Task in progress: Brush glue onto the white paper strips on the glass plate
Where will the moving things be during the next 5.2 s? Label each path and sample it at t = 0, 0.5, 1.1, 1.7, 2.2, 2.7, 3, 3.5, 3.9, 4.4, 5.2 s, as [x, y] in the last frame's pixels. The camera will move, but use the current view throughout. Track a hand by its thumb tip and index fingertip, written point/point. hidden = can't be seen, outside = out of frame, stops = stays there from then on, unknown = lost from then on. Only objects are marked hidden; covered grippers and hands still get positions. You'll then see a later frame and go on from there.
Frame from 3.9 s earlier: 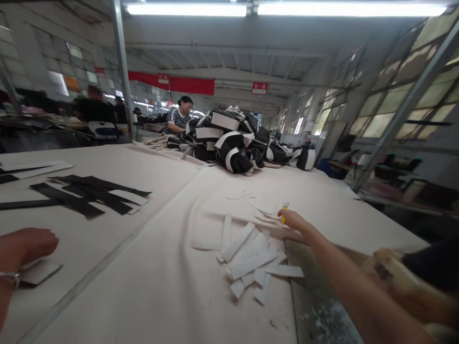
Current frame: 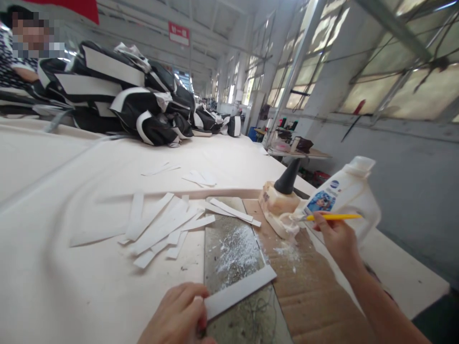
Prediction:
yellow-handled glue brush: [326, 217] [291, 255] [286, 262] [289, 252] [235, 275] [262, 245] [303, 229] [324, 217] [280, 244] [259, 242] [241, 208]
white paper strip: [238, 292] [240, 293] [237, 293] [238, 291] [213, 284] [231, 266] [233, 279] [233, 279] [229, 277] [228, 276] [190, 247]
left hand: [212, 335]/[204, 330] [209, 318]/[211, 313] [208, 312]/[212, 313] [206, 311]/[211, 311] [195, 301]/[210, 295] [205, 301]/[209, 293] [209, 305]/[209, 295] [205, 305]/[208, 301] [202, 299]/[206, 299] [201, 300]/[208, 293] [161, 263]/[162, 255]
right hand: [313, 214]/[312, 219] [283, 253]/[280, 256] [283, 255]/[282, 258] [281, 248]/[280, 251] [231, 285]/[217, 275] [243, 245]/[247, 231] [293, 226]/[287, 220] [311, 213]/[311, 218] [275, 242]/[271, 247] [256, 236]/[256, 240] [240, 214]/[235, 209]

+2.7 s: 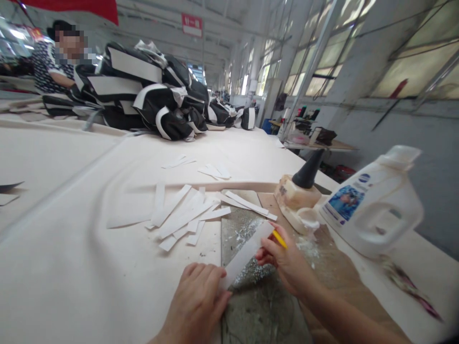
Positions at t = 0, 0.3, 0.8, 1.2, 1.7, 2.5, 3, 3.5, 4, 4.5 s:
yellow-handled glue brush: [278, 238] [324, 225] [348, 213] [298, 239] [275, 235] [255, 201] [258, 197] [257, 201] [260, 210] [267, 251]
white paper strip: [245, 256] [248, 268] [247, 268] [244, 266] [243, 265] [206, 235] [206, 231] [206, 236] stops
white paper strip: hidden hidden hidden hidden hidden hidden hidden [238, 204] [239, 210] [237, 267]
left hand: [222, 285]/[225, 278] [225, 289]/[225, 280] [222, 289]/[224, 286] [219, 283]/[222, 283] [218, 284]/[224, 278] [181, 247]/[182, 240] [192, 258]/[198, 254] [194, 267]/[206, 266] [208, 273]/[207, 276] [215, 287]/[216, 280]
right hand: [259, 236]/[262, 223] [312, 221]/[306, 215] [333, 208]/[332, 214] [292, 236]/[288, 241] [272, 229]/[271, 232] [254, 206]/[249, 201] [254, 202]/[251, 195] [253, 205]/[250, 200] [253, 214]/[250, 205] [264, 260]/[252, 250]

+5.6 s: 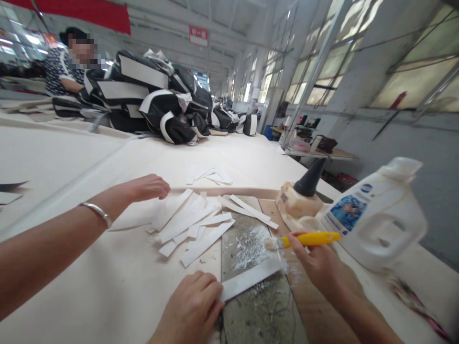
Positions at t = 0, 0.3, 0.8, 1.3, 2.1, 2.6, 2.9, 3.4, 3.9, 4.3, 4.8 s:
yellow-handled glue brush: [303, 240] [283, 242] [303, 231] [255, 244] [273, 242] [343, 225] [336, 220] [352, 234] [260, 249] [272, 228] [275, 236]
white paper strip: [250, 278] [250, 278] [250, 279] [259, 284] [242, 260] [239, 261] [238, 262] [236, 264] [231, 270] [235, 266] [237, 264]
left hand: [215, 299]/[221, 301] [217, 299]/[221, 303] [217, 297]/[222, 299] [208, 282]/[213, 261] [214, 293]/[219, 273] unknown
right hand: [283, 239]/[282, 242] [275, 240]/[276, 248] [292, 230]/[291, 234] [246, 247]/[236, 229] [259, 239]/[263, 229] [332, 220]/[327, 220] [331, 215]/[330, 223] [339, 231]/[342, 245] [259, 247]/[257, 249] [266, 230]/[266, 233] [273, 231]/[273, 233]

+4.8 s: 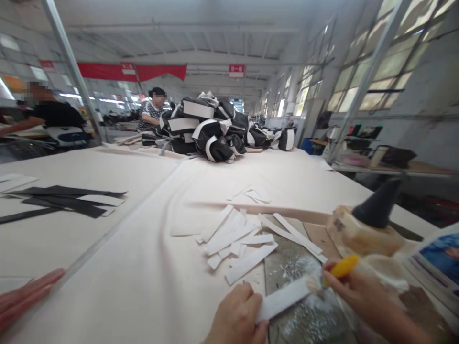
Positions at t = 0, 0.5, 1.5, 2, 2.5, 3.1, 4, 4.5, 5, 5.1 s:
yellow-handled glue brush: [334, 273] [311, 238] [286, 279] hidden hidden [343, 295] outside [345, 298] [326, 271] [341, 260]
white paper strip: [285, 297] [222, 216] hidden hidden hidden hidden hidden hidden hidden hidden
white paper strip: [285, 234] [282, 233] [297, 275] [306, 301] [292, 310] [285, 312] [293, 301] [290, 303] [290, 302] [294, 302]
left hand: [256, 324]/[260, 313] [211, 238]/[207, 226] [271, 320]/[261, 295] outside/[265, 315] [268, 335]/[262, 325] [258, 321]/[263, 333] [262, 314]/[264, 324] [259, 318]/[264, 325] [259, 315]/[263, 324] [259, 312]/[264, 321]
right hand: [330, 266]/[329, 269] [309, 239]/[297, 231] [285, 286]/[272, 283] unknown

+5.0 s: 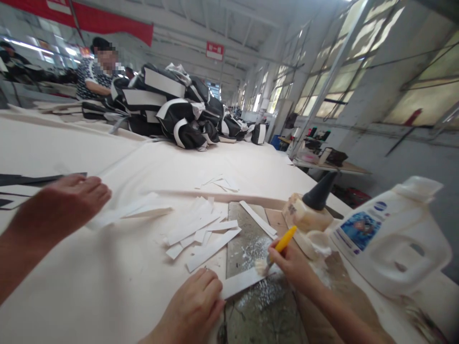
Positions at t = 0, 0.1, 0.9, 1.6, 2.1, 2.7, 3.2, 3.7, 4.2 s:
yellow-handled glue brush: [278, 248] [290, 238] [269, 243] [280, 259] [276, 250] [272, 240] [286, 227] [281, 221] [264, 219]
white paper strip: [246, 279] [249, 278] [236, 266] [246, 269] [237, 278] [237, 277] [241, 275] [215, 225] [190, 218]
left hand: [216, 295]/[219, 303] [217, 292]/[221, 300] [224, 304]/[218, 283] [227, 313]/[219, 292] [224, 313]/[216, 297] [215, 301]/[218, 291] [216, 301]/[218, 293] [196, 248]/[193, 234] [183, 234]/[180, 222]
right hand: [276, 245]/[275, 250] [280, 239]/[279, 242] [254, 235]/[258, 225] [264, 248]/[268, 238] unknown

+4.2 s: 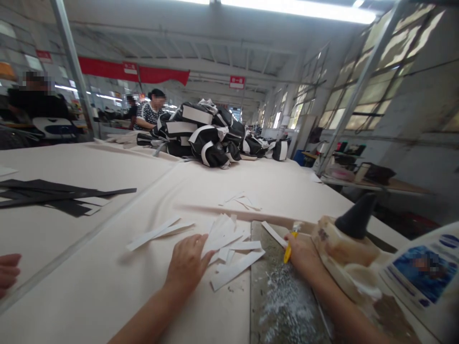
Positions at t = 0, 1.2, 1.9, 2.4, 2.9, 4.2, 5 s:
yellow-handled glue brush: [291, 243] [305, 299] [416, 284] [383, 293] [342, 276] [342, 271] [311, 284]
white paper strip: [277, 237] [277, 313] [281, 310] [283, 307] [282, 307] [281, 304] [276, 294]
left hand: [210, 250]/[208, 238] [245, 334]/[250, 325] unknown
right hand: [291, 247]/[285, 242] [307, 316]/[290, 296] [396, 272]/[396, 291] [363, 286]/[354, 295] [327, 274]/[326, 278] [319, 269]/[312, 266] [291, 274]/[294, 261]

